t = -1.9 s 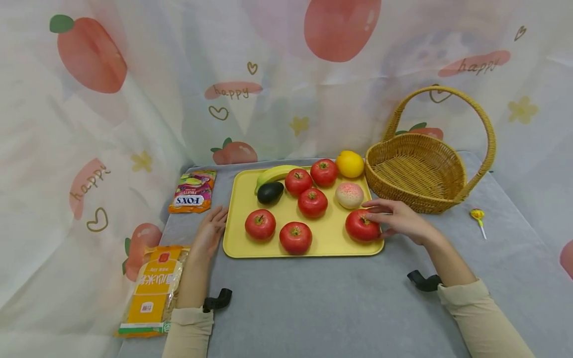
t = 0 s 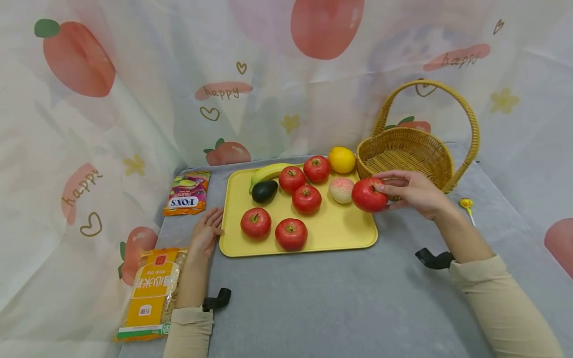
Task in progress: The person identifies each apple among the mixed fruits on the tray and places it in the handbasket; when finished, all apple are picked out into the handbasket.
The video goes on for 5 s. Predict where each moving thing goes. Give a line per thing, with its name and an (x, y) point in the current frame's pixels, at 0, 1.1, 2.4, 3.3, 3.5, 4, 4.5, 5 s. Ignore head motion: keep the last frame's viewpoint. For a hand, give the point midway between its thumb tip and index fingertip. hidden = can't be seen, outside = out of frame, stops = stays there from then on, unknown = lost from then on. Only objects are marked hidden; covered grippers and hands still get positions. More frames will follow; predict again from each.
red apple: (370, 195) (376, 162) (381, 151) (389, 151) (388, 152) stops
right hand: (384, 184) (391, 151) (393, 143) (411, 137) (408, 140) (404, 144) (408, 139) (406, 124)

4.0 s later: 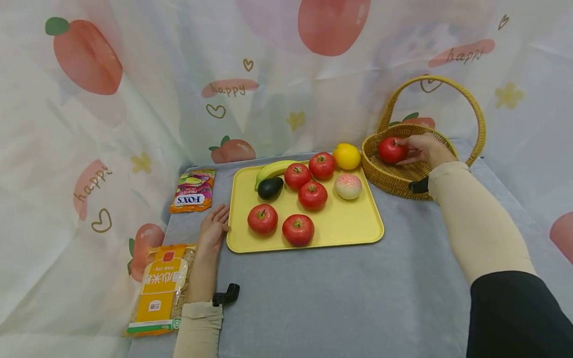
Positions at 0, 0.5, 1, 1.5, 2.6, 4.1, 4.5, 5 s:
right hand: (408, 140) (413, 135) (411, 120) (394, 117) (338, 159) (323, 185) (324, 186) (324, 181)

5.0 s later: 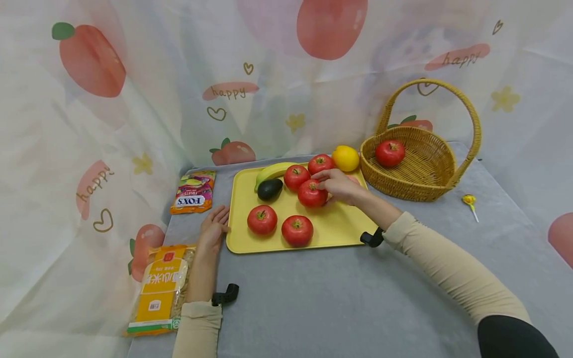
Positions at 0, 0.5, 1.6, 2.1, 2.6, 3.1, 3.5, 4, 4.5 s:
red apple: (312, 194) (321, 180) (352, 161) (367, 154) (377, 153) (382, 156) stops
right hand: (323, 182) (332, 169) (364, 149) (377, 142) (389, 139) (395, 144) (391, 147) stops

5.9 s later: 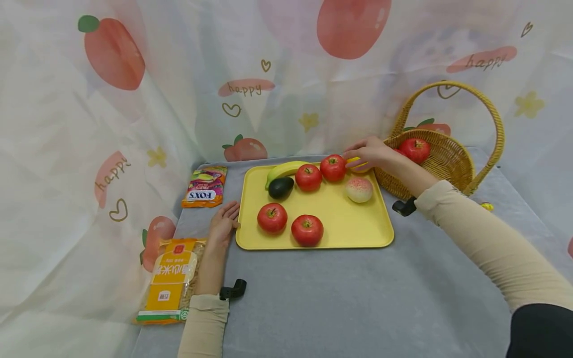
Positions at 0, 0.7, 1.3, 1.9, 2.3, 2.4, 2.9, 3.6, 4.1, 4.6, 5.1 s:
red apple: (308, 177) (308, 177) (303, 188) (303, 189) (305, 189) (306, 187) (316, 178) (344, 168) (362, 161) (383, 154) (400, 157)
right hand: (352, 155) (324, 164) (316, 176) (315, 179) (317, 179) (318, 178) (330, 169) (357, 159) (375, 151) (397, 144) (414, 147)

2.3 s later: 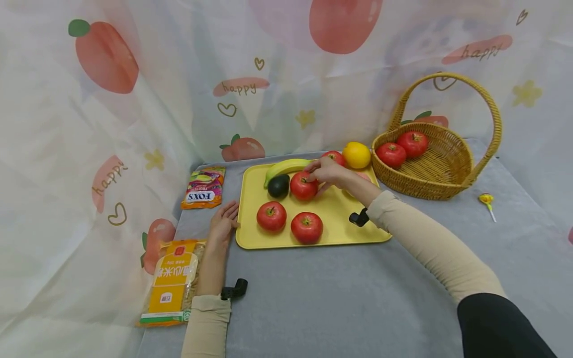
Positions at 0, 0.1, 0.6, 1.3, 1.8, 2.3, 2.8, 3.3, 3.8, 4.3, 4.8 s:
red apple: (304, 186) (304, 185) (315, 175) (342, 165) (361, 157) (382, 149) (399, 152) (405, 157) (407, 159) (408, 160) (410, 165)
right hand: (315, 176) (317, 175) (328, 166) (355, 155) (373, 146) (394, 138) (412, 140) (416, 145) (417, 148) (418, 150) (422, 154)

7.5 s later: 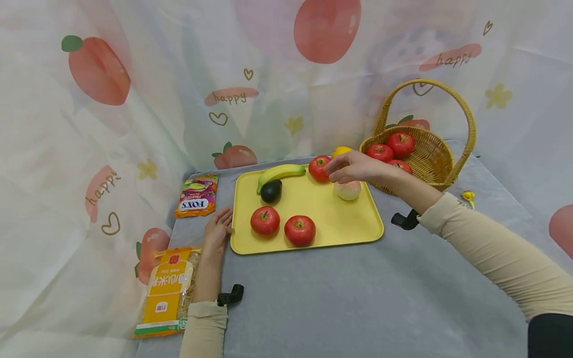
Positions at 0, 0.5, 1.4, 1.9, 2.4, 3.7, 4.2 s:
red apple: (300, 231) (300, 231) (299, 231) (303, 229) (305, 218) (328, 180) hidden
right hand: (337, 174) (313, 202) (308, 220) (310, 218) (314, 208) (339, 170) unknown

